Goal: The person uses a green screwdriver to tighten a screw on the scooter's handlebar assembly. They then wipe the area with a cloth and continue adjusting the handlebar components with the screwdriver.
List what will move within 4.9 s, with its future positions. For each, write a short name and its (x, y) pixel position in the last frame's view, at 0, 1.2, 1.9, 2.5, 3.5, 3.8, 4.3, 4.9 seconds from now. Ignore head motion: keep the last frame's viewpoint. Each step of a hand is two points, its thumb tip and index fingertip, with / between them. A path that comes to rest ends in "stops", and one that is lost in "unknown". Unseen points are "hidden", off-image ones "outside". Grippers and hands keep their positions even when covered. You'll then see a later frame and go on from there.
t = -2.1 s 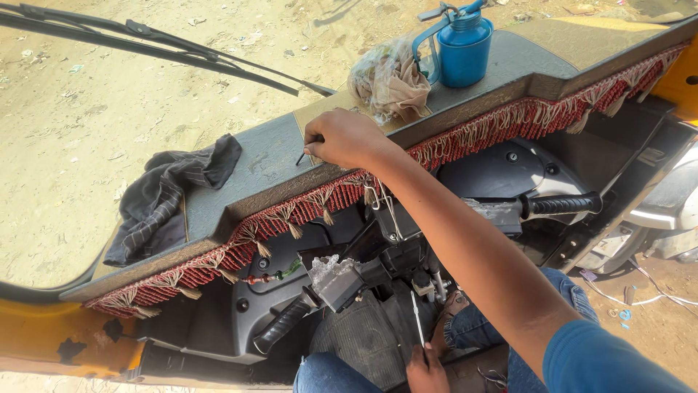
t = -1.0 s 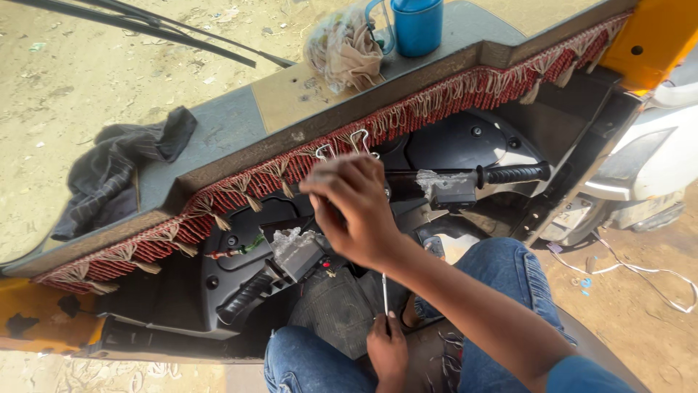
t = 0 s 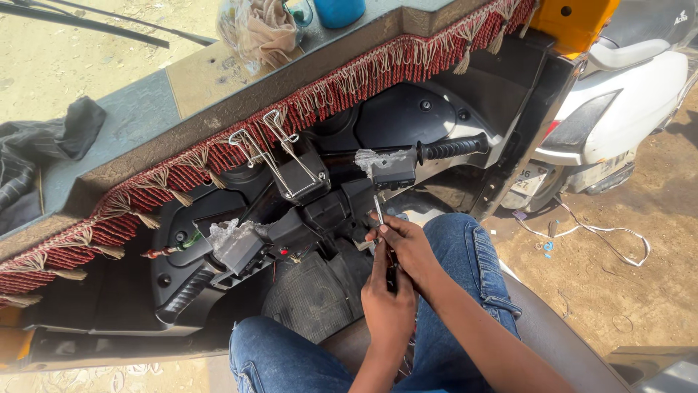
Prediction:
green-handled screwdriver: (387, 242) (389, 238) (388, 233) (392, 242) (399, 252) (395, 244) (393, 247) (390, 249)
left hand: (399, 267)/(380, 238) (397, 251)/(390, 231) (397, 252)/(388, 231) (402, 269)/(396, 259) (398, 264)/(417, 274) (394, 264)/(414, 274) (384, 268)/(404, 271) (392, 291)/(403, 291)
right hand: (382, 226)/(371, 217) (385, 215)/(372, 209) (386, 214)/(374, 208) (387, 212)/(377, 207) (383, 227)/(364, 251) (374, 231)/(381, 256) (389, 233)/(380, 252) (390, 228)/(375, 244)

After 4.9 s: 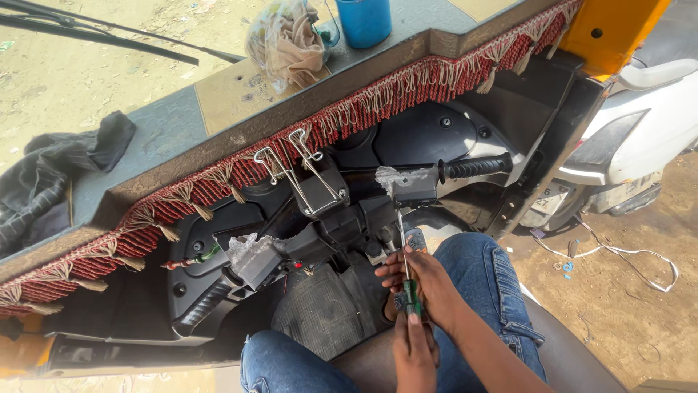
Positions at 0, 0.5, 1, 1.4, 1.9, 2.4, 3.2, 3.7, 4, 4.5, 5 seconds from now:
left hand: (408, 311)/(419, 312) (393, 309)/(414, 318) (392, 313)/(417, 323) (400, 316)/(419, 323) (420, 324)/(429, 342) (401, 320)/(425, 336) (417, 324)/(427, 326) (415, 321)/(432, 333) (411, 324)/(425, 327) (424, 328)/(409, 318) (431, 329)/(416, 332)
right hand: (409, 247)/(393, 262) (403, 295)/(395, 296) (404, 291)/(396, 287) (406, 291)/(395, 278) (411, 302)/(403, 305) (405, 303)/(398, 297) (404, 311)/(403, 292) (419, 312)/(405, 298) (418, 311)/(402, 299) (409, 263)/(391, 275) (409, 260)/(392, 270)

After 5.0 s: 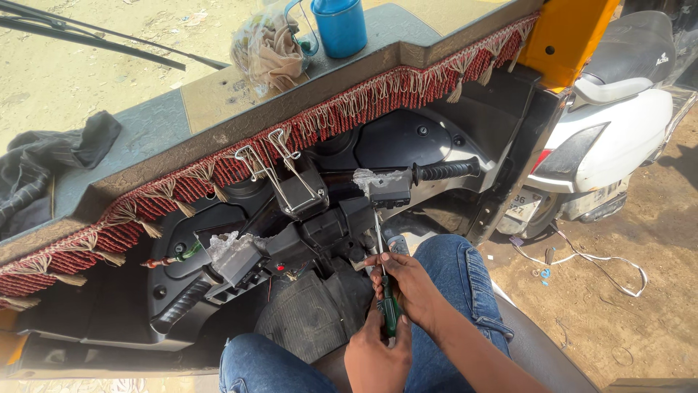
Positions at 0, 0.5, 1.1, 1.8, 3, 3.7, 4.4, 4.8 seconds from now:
green-handled screwdriver: (384, 270) (387, 268) (386, 268) (379, 264) (378, 261) (385, 262) (379, 258) (372, 258)
left hand: (403, 319)/(389, 323) (408, 317)/(388, 320) (404, 315)/(386, 318) (364, 299)/(392, 317) (378, 296)/(390, 298) (390, 304)/(404, 310) (379, 309)/(381, 301) (355, 302)/(383, 320)
right hand: (383, 254)/(367, 264) (387, 244)/(380, 254) (385, 240)/(375, 252) (380, 280)/(363, 271) (369, 277)/(367, 253) (373, 282)/(377, 256) (366, 278)/(375, 252) (375, 291)/(362, 267)

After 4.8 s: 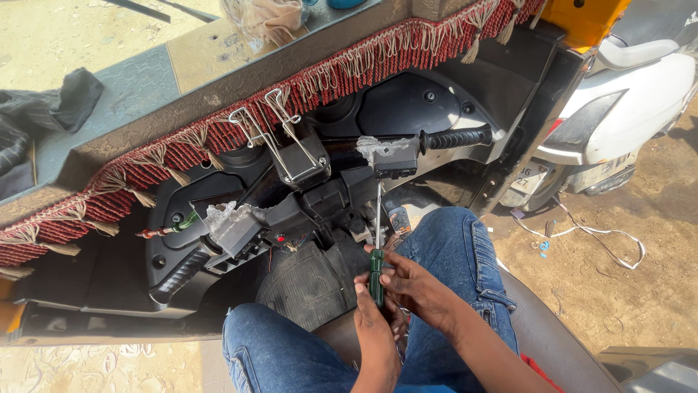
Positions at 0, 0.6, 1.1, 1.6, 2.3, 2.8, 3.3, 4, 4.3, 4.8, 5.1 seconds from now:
left hand: (359, 286)/(389, 305) (362, 296)/(397, 321) (392, 297)/(397, 292) (375, 294)/(403, 304) (384, 294)/(408, 306) (378, 292)/(409, 314) (374, 292)/(411, 318) (376, 295)/(406, 315) (371, 290)/(397, 305) (364, 293)/(383, 298) (360, 295)/(390, 304)
right hand: (382, 276)/(367, 250) (384, 271)/(366, 266) (373, 270)/(382, 252) (384, 285)/(378, 280) (389, 282)/(387, 273) (393, 277)/(385, 264) (397, 281)/(376, 271) (392, 266)/(373, 267) (374, 278)/(372, 258) (372, 286)/(363, 274) (384, 275)/(362, 263)

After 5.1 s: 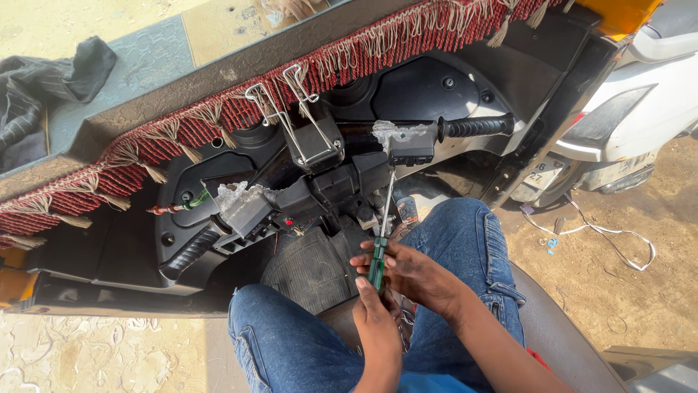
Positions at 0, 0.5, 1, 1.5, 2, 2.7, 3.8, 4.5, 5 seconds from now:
left hand: (363, 280)/(392, 291) (381, 281)/(394, 284) (370, 274)/(389, 284) (366, 274)/(401, 295) (353, 273)/(390, 294) (361, 276)/(394, 300) (370, 275)/(401, 301) (371, 277)/(401, 306) (364, 279)/(397, 302)
right hand: (390, 261)/(367, 248) (385, 249)/(380, 247) (383, 261)/(370, 247) (387, 270)/(375, 226) (391, 264)/(369, 240) (393, 255)/(371, 248) (390, 253)/(374, 243) (395, 263)/(384, 258) (392, 264)/(376, 253)

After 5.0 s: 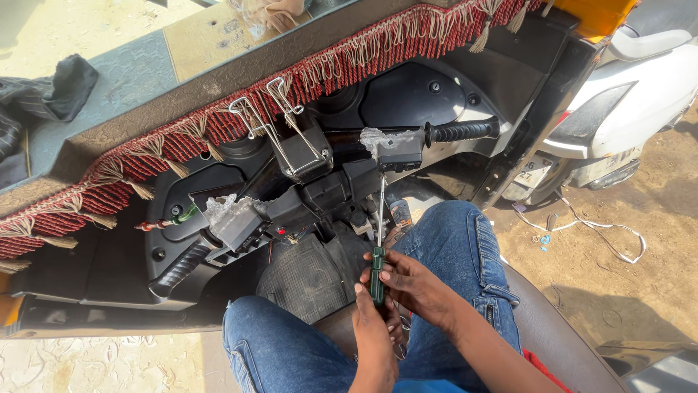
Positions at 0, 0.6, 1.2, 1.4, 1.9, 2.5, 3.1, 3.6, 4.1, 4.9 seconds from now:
green-handled screwdriver: (380, 238) (387, 237) (387, 240) (390, 245) (390, 276) (313, 276) (303, 298) (205, 237) (128, 79) (117, 73)
small dark screw: hidden hidden (385, 178) (384, 179) (357, 213) (280, 119) (206, 76) hidden hidden hidden
left hand: (358, 286)/(392, 308) (384, 285)/(404, 304) (386, 287)/(403, 307) (391, 292)/(406, 310) (412, 306)/(411, 314) (333, 295)/(336, 293) (314, 297)/(319, 299) (235, 250)/(236, 255) (99, 96)/(84, 92) (54, 98)/(56, 105)
right hand: (384, 271)/(369, 259) (407, 194)/(384, 200) (390, 178)/(382, 183) (390, 181)/(383, 188) (365, 214)/(359, 222) (294, 115)/(289, 127) (221, 72)/(221, 64) (207, 27)/(197, 28) (505, 167)/(493, 161) (403, 155)/(391, 164)

